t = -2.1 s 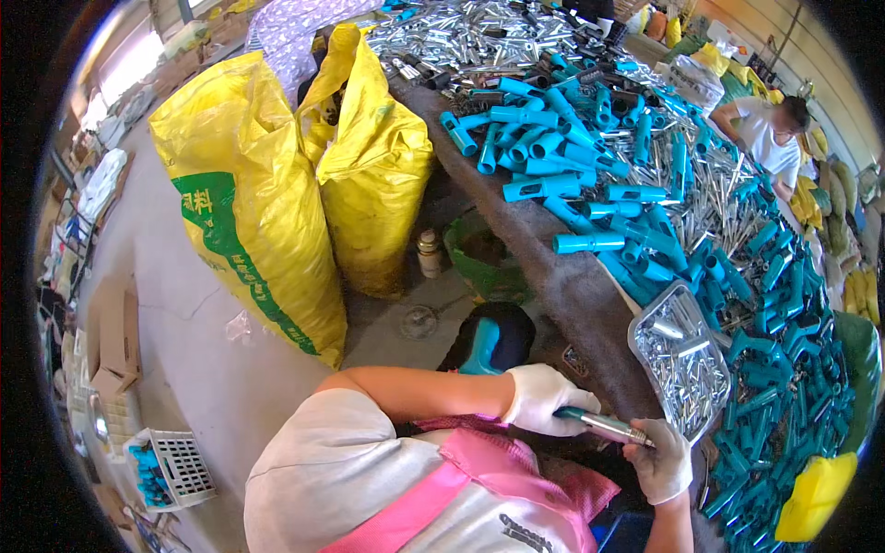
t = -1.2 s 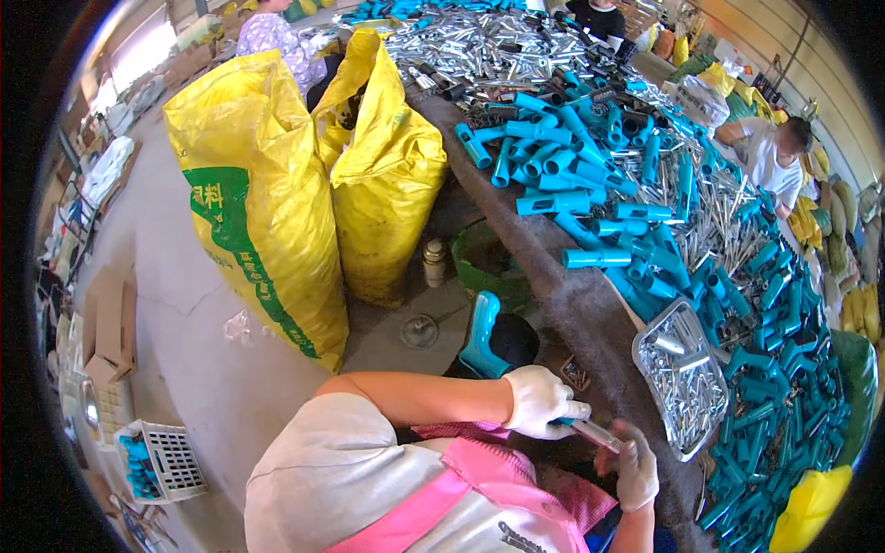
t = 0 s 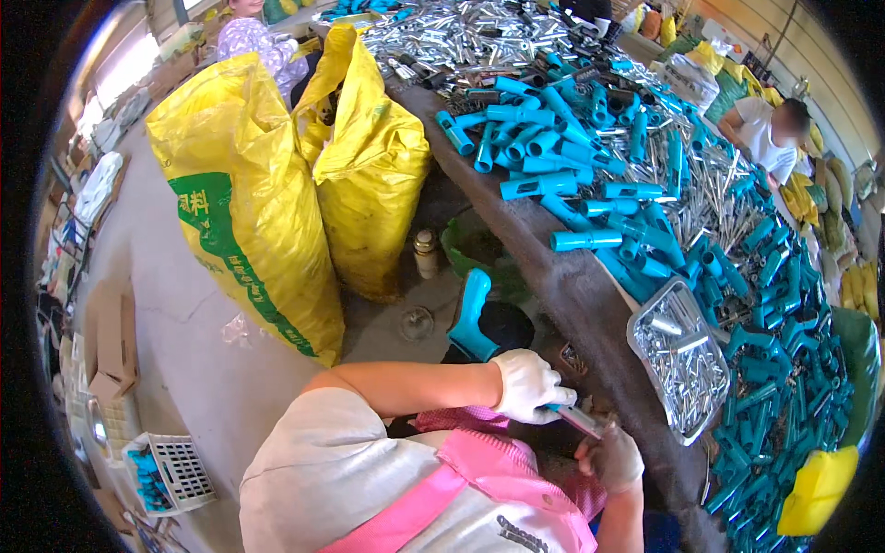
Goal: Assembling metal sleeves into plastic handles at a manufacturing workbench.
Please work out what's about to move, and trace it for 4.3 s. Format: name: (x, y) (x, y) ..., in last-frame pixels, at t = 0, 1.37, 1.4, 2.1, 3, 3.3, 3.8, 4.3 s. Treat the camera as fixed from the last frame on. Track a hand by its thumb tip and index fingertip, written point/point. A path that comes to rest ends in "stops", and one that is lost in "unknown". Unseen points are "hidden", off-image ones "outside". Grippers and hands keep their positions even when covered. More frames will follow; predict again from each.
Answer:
teal angled handle with black grip and metal tip: (519, 380) (568, 371) (570, 380) (527, 458) (528, 407) (527, 427) (527, 420) outside
left hand: (552, 416)/(566, 399) (582, 280)/(594, 259) (571, 263)/(584, 249) (479, 386)/(484, 388) (559, 398)/(553, 390) (545, 408)/(535, 402) (544, 404)/(538, 395) (544, 529)/(566, 525)
right hand: (603, 432)/(593, 419) (537, 458)/(574, 424) (546, 464)/(580, 433) (520, 476)/(539, 461) (522, 419)/(531, 419) (528, 429)/(530, 431) (529, 430)/(531, 430) outside

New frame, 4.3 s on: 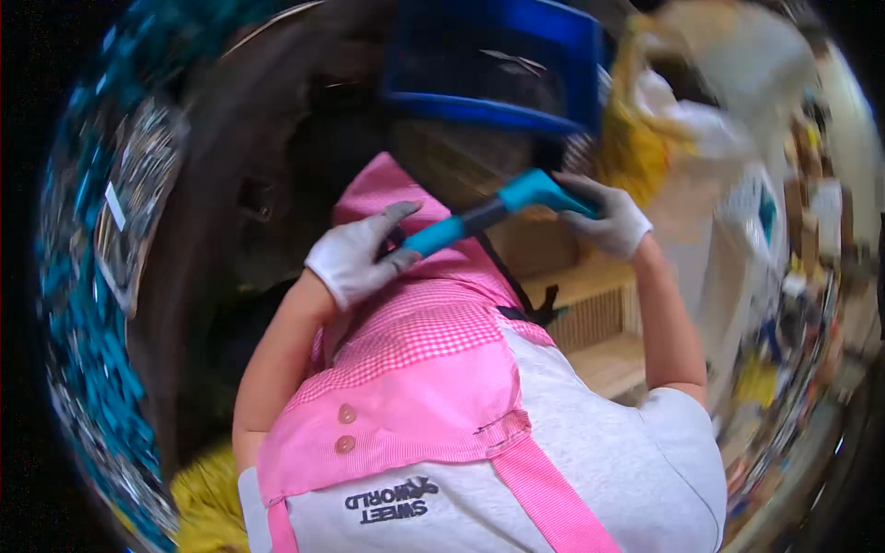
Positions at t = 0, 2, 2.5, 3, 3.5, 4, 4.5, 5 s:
slotted metal sleeve: (123, 212) (123, 212) (123, 212) (114, 224) (106, 235) (99, 247) (120, 267) (162, 246)
left hand: (401, 253)/(397, 208) (170, 214)/(177, 181) (211, 259)/(215, 233) (143, 202)/(126, 204) (141, 220)/(125, 210) (106, 247)/(89, 242) (109, 275)/(107, 258) (146, 258)/(150, 229)
right hand: (563, 223)/(556, 192) (515, 282)/(508, 277) (414, 152)/(401, 152) (134, 132)/(133, 126) (162, 90)/(157, 85) (141, 119)/(142, 123) (99, 169)/(92, 148) (165, 259)/(121, 226)

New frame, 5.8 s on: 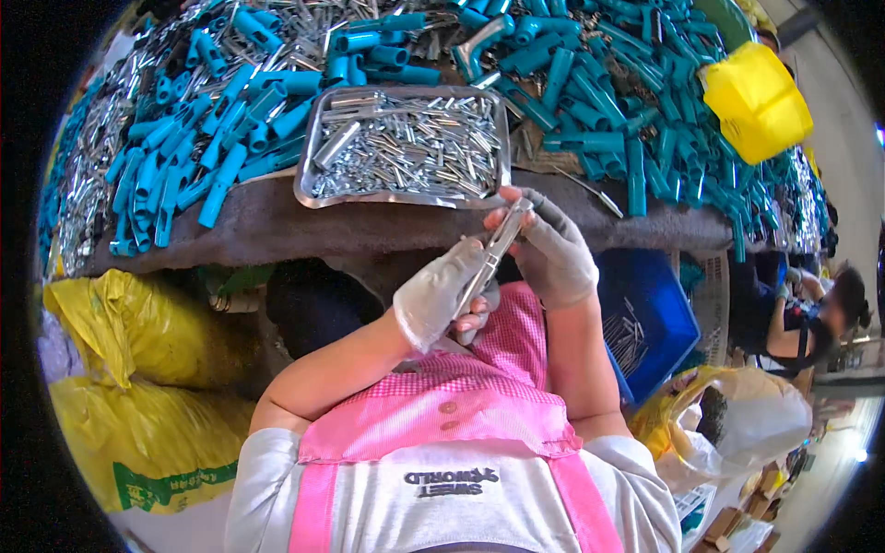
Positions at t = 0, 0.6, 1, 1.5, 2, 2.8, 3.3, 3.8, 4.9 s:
slotted metal sleeve: (492, 257) (489, 287) (483, 291) (484, 292) (458, 297) (422, 321) (430, 321) (423, 307) (324, 263)
thin metal rod: hidden hidden hidden (621, 307) (547, 263) (482, 298) (458, 304) hidden hidden
left hand: (482, 242)/(511, 249) (479, 283)/(488, 271) (471, 286)/(479, 277) (476, 286)/(484, 279) (449, 291)/(469, 279) (422, 315)/(446, 305) (423, 319)/(451, 304) (409, 298)/(433, 290) (319, 266)/(332, 248)
right hand: (529, 213)/(506, 191) (606, 307)/(608, 303) (593, 330)/(595, 331) (612, 315)/(612, 311) (577, 283)/(569, 274) (485, 309)/(480, 299) (489, 288)/(483, 275) (453, 288)/(450, 274) (471, 74)/(480, 59)

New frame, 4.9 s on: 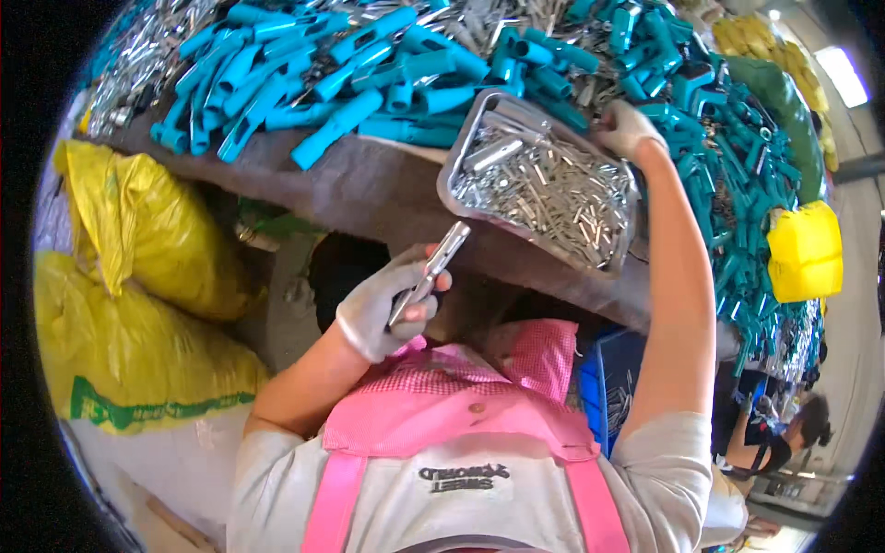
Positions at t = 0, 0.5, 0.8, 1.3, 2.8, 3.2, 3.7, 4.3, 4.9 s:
slotted metal sleeve: (431, 271) (471, 286) (472, 282) (421, 239) (431, 342) (421, 349) hidden hidden hidden
teal slotted plastic handle tube: hidden hidden hidden hidden (492, 327) (471, 328) (452, 275) (475, 285) (484, 301)
left hand: (424, 271)/(437, 255) (461, 286)/(476, 270) (455, 288)/(463, 277) (407, 246)/(419, 234) (458, 305)/(475, 323) (464, 308)/(483, 319) (422, 272)/(449, 279) (455, 289)/(472, 291) (461, 311)/(475, 293)
right hand: (601, 133)/(610, 120) (548, 231)/(544, 215) (501, 255)/(490, 246) (566, 123)/(587, 108) (539, 282)/(519, 296) (509, 270)/(490, 285) (517, 188)/(515, 177) (491, 298)/(492, 288) (483, 316)/(496, 276)

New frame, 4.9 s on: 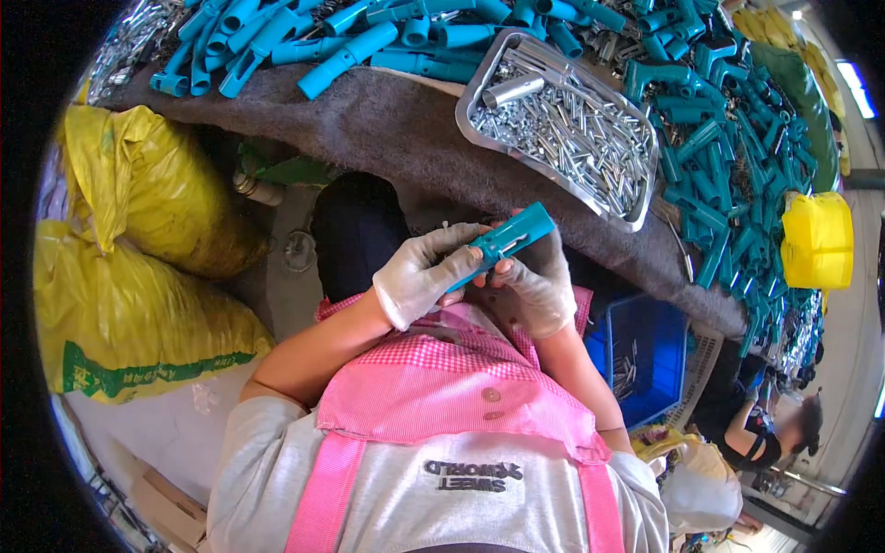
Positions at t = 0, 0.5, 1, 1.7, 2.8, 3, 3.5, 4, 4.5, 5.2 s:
slotted metal sleeve: hidden hidden (419, 277) (420, 243) (450, 292) (453, 294) (437, 293) (430, 297) (423, 300) (427, 303)
teal slotted plastic handle tube: (501, 245) (498, 227) (442, 190) (426, 154) (482, 191) (485, 194) (478, 202) (495, 217) (448, 205) (471, 196)
left hand: (476, 253)/(491, 236) (473, 292)/(472, 216) (432, 195)/(444, 192) (402, 146)/(449, 151) (462, 180)/(491, 196) (464, 185)/(497, 194) (459, 199)/(485, 200) (484, 220)/(501, 212) (455, 208)/(464, 209) (448, 173)/(499, 188)
right hand: (499, 260)/(514, 220) (495, 235)/(491, 219) (532, 188)/(546, 161) (535, 140)/(532, 129) (509, 194)/(514, 187) (502, 204)/(508, 194) (493, 223)/(501, 216) (505, 238)/(517, 228) (539, 165)/(539, 153) (511, 216)/(516, 205)

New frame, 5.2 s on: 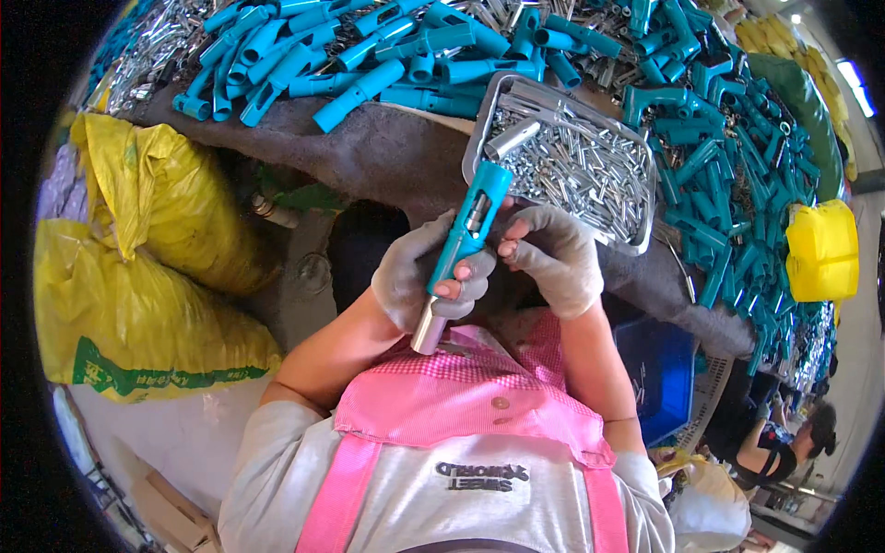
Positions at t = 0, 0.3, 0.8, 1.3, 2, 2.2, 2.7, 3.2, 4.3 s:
slotted metal sleeve: (430, 326) (440, 336) (452, 334) (430, 256) hidden hidden hidden hidden hidden
teal slotted plastic handle tube: (470, 228) (491, 244) (495, 247) (399, 159) (382, 76) (379, 76) (438, 155) (530, 215) (481, 215)
black rubber grip sleeve: hidden hidden hidden hidden outside outside (559, 112) (610, 197) (491, 205)
left hand: (449, 208)/(496, 220) (482, 227)/(525, 250) (472, 221)/(515, 257) (380, 156)/(428, 149) (382, 90)/(386, 94) (374, 87)/(383, 85) (431, 183)/(419, 144) (500, 242)/(496, 201) (489, 248)/(481, 196)
right hand: (508, 247)/(513, 236) (508, 262)/(514, 252) (513, 272)/(493, 253) (447, 266)/(455, 239) outside outside (561, 147)/(566, 103) (614, 229)/(634, 163) (582, 92)/(590, 89)

